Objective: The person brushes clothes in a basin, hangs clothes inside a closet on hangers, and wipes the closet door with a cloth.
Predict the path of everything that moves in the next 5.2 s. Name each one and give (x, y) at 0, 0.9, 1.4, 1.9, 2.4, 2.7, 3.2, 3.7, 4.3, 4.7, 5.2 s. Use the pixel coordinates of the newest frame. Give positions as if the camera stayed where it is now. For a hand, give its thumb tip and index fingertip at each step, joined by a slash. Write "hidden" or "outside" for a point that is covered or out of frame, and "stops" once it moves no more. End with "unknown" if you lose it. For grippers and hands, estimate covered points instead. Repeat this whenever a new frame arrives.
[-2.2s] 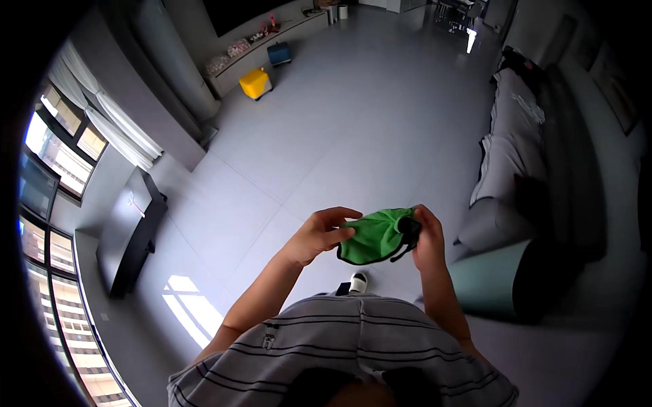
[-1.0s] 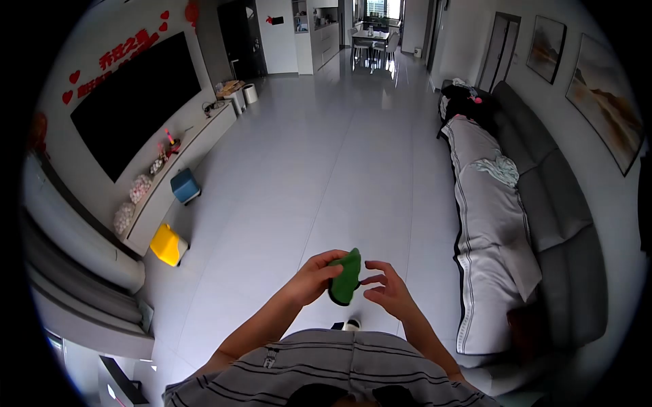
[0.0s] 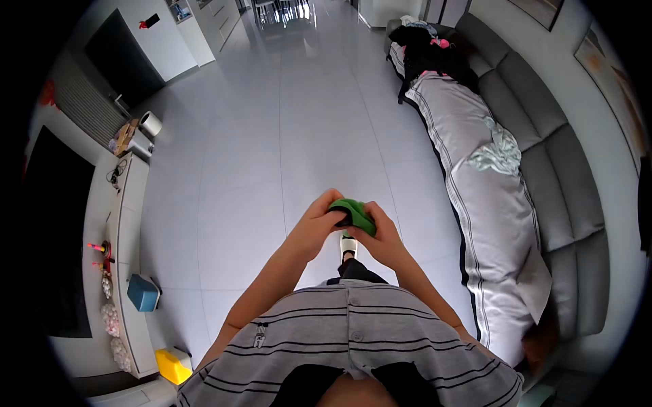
green cloth: (352, 215) (344, 72) (344, 31) (353, 13) (372, 6) (372, 2) (396, 2) (402, 3) (404, 4) outside (401, 3)
black clothes on hangers: (433, 61) (433, 61) (433, 61) (433, 61) (433, 61) (433, 61) (434, 84) (442, 69) (432, 57) (428, 53) (432, 51)
left hand: (342, 212)/(346, 209) (322, 79)/(322, 82) (332, 23)/(343, 27) (349, 3)/(354, 5) outside/(374, 1) outside outside outside/(403, 2) (411, 0)/(409, 2) outside (408, 0)/(406, 1)
right hand: (350, 232)/(357, 215) (359, 55)/(358, 63) (356, 37)/(354, 37) (383, 27)/(386, 32) (404, 35)/(404, 37) (442, 95)/(442, 97) (438, 111)/(443, 123) (468, 100)/(469, 111) (400, 67)/(405, 77) (405, 68)/(414, 73) (416, 70)/(416, 75)

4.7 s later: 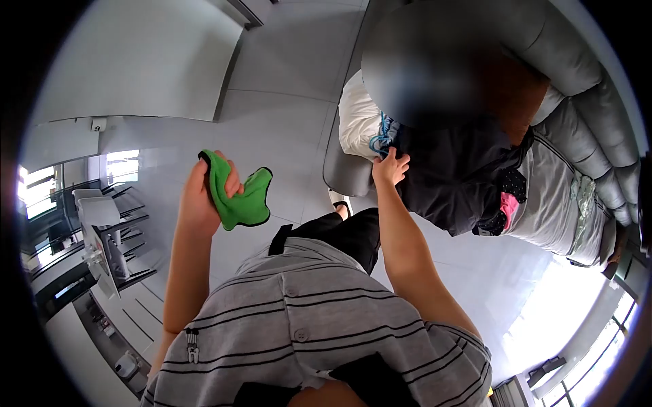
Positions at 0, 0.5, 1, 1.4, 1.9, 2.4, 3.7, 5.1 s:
green cloth: (236, 197) (284, 179) (329, 148) (320, 150) (322, 178) (292, 209) (268, 181) (265, 178)
black clothes on hangers: (448, 173) (465, 173) (602, 184) (633, 175) (547, 170) (530, 182) stops
bunch of denim, grey and polka-dot clothes on hangers: (391, 104) (391, 104) (391, 104) (391, 104) (391, 104) (391, 104) (429, 137) (432, 133)
left hand: (207, 154)/(220, 171) (257, 132)/(270, 148) (301, 86)/(321, 104) (280, 89)/(301, 106) (278, 121)/(298, 141) (247, 166)/(265, 185) (236, 141)/(251, 155) (222, 142)/(239, 151)
right hand: (377, 160)/(392, 150) (409, 162)/(417, 167) unknown

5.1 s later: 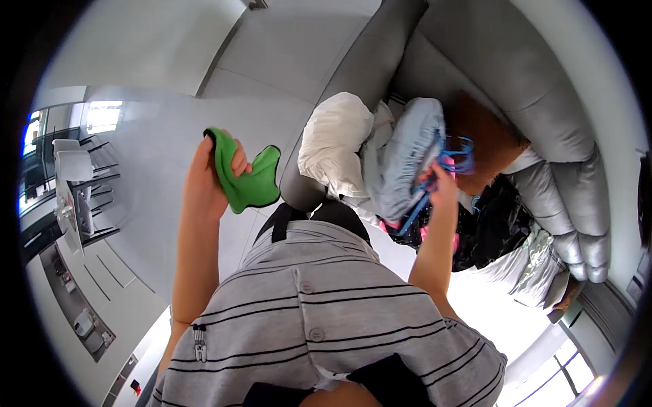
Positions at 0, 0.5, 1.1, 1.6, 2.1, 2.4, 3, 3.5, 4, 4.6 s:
green cloth: (244, 179) (265, 154) (255, 156) (211, 169) (210, 170) (202, 170) (207, 168) (224, 191) (211, 198) (262, 179)
bunch of denim, grey and polka-dot clothes on hangers: (410, 163) (524, 221) (531, 173) (509, 51) (365, 89) (176, 151) (94, 53) (203, 66) (213, 118) (191, 169)
left hand: (211, 135)/(225, 148) (244, 99)/(255, 121) (224, 116)/(238, 124) (176, 140)/(187, 146) (179, 136)/(189, 138) (174, 141)/(186, 131) (189, 137)/(203, 132) (170, 131)/(219, 128) (220, 171)/(230, 158) (289, 173)/(283, 166)
right hand: (433, 162)/(431, 165) (578, 284)/(575, 275) unknown

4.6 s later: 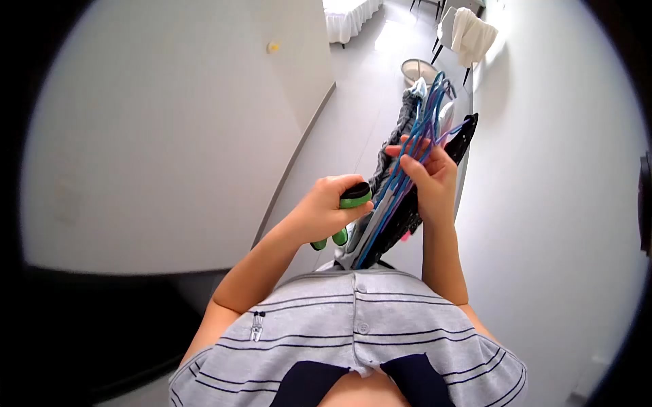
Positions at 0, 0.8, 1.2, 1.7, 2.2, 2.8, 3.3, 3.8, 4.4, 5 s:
green cloth: (343, 209) (290, 203) (281, 206) (241, 226) (211, 206) (149, 150) (109, 156) (97, 134) (100, 121) (101, 114)
bunch of denim, grey and polka-dot clothes on hangers: (405, 183) (346, 185) (335, 160) (250, 168) (198, 165) (162, 122) (142, 128) (131, 125) (135, 109) (106, 103)
empty blue hanger: hidden hidden hidden hidden (270, 62) (270, 62) (270, 62) (270, 62) (234, 43) (119, 105)
left hand: (367, 207)/(361, 203) (324, 183)/(331, 141) (306, 176)/(313, 146) (233, 178)/(235, 148) (194, 166)/(181, 155) (132, 138)/(134, 138) (92, 149)/(100, 149) (82, 131)/(88, 136) (88, 121)/(94, 126) (101, 104)/(96, 123)
right hand: (406, 158)/(405, 141) (335, 191)/(337, 164) (320, 178)/(320, 144) (245, 196)/(247, 164) (208, 180)/(208, 161) (200, 96)/(196, 99) (220, 64)/(219, 69) (265, 69)/(264, 75) (233, 36)/(234, 34) (112, 107)/(105, 108)

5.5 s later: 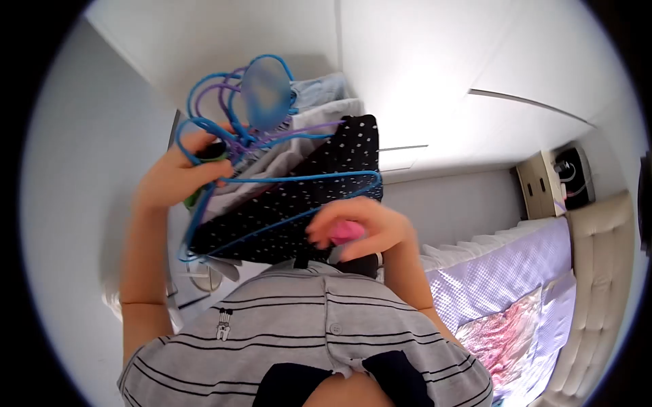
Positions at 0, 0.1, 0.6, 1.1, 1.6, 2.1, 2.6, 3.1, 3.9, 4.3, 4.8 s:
green cloth: (204, 173) (210, 158) (219, 150) (189, 141) (192, 122) (189, 166) (228, 161) (268, 148) (223, 168) (217, 149) (215, 121)
bunch of denim, grey and polka-dot clothes on hangers: (290, 173) (283, 161) (291, 158) (301, 141) (297, 131) (268, 154) (282, 157) (298, 155) (261, 188) (264, 147) (255, 121)
empty blue hanger: (265, 198) (262, 182) (262, 186) (265, 170) (263, 152) (229, 189) (239, 186) (234, 185) (176, 234) (212, 159) (284, 122)
white closet door: (418, 71) (418, 71) (418, 71) (571, 106) (575, 134) (580, 130) (601, 147) stops
white closet door: (234, 41) (234, 41) (234, 41) (234, 41) (234, 41) (234, 41) (234, 41) (219, 34) (96, 104) stops
left hand: (228, 167)/(242, 132) (228, 154)/(240, 124) (229, 160)/(236, 130) (203, 157)/(218, 114) (207, 138)/(218, 100) (202, 181)/(210, 141) (234, 176)/(240, 145) (274, 161)/(283, 127) (242, 164)/(243, 145) (232, 89)/(224, 81) (220, 75)/(207, 57)
right hand: (342, 259)/(319, 233) (392, 192)/(373, 182) (473, 163)/(461, 168) (478, 177)/(462, 168) (469, 195)/(451, 184) (465, 211)/(457, 210) (406, 13)/(388, 18) outside (229, 244)/(242, 211) (260, 240)/(267, 206) (333, 196)/(312, 148)

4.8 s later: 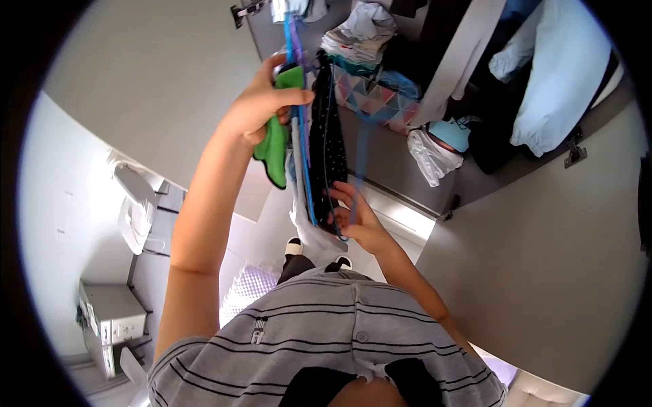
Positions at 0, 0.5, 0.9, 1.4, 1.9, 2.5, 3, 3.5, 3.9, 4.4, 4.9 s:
green cloth: (278, 127) (289, 123) (281, 112) (284, 112) (278, 94) (258, 92) (250, 87) (257, 89) (283, 73) (287, 71) (240, 96)
bunch of denim, grey and polka-dot clothes on hangers: (316, 148) (335, 143) (330, 123) (323, 117) (332, 102) (312, 99) (290, 95) (302, 96) (334, 85) (340, 87) (280, 101)
empty blue hanger: (351, 168) (461, 155) (467, 109) (467, 107) hidden hidden hidden hidden hidden hidden hidden
bunch of empty blue hangers: hidden hidden hidden hidden (459, 116) (463, 121) (457, 145) (387, 169) (410, 161) (401, 168) (401, 168)
left hand: (312, 94)/(295, 61) (307, 82)/(298, 55) (296, 75)/(283, 47) (298, 71)/(287, 49) (287, 54)/(273, 35) (269, 54)/(264, 38) (259, 52)/(265, 36) (262, 53)/(268, 35) (290, 34)/(282, 26) (295, 35)/(282, 31) (242, 56)/(249, 41)
right hand: (342, 231)/(337, 184) (416, 196)/(427, 180) (446, 131)/(441, 132) (406, 130)/(398, 133) (472, 101)/(470, 108) (473, 115)/(471, 115) (443, 172)/(449, 163) (404, 196)/(401, 189) (429, 172)/(431, 171) (431, 180)/(442, 172) (363, 156)/(361, 156)

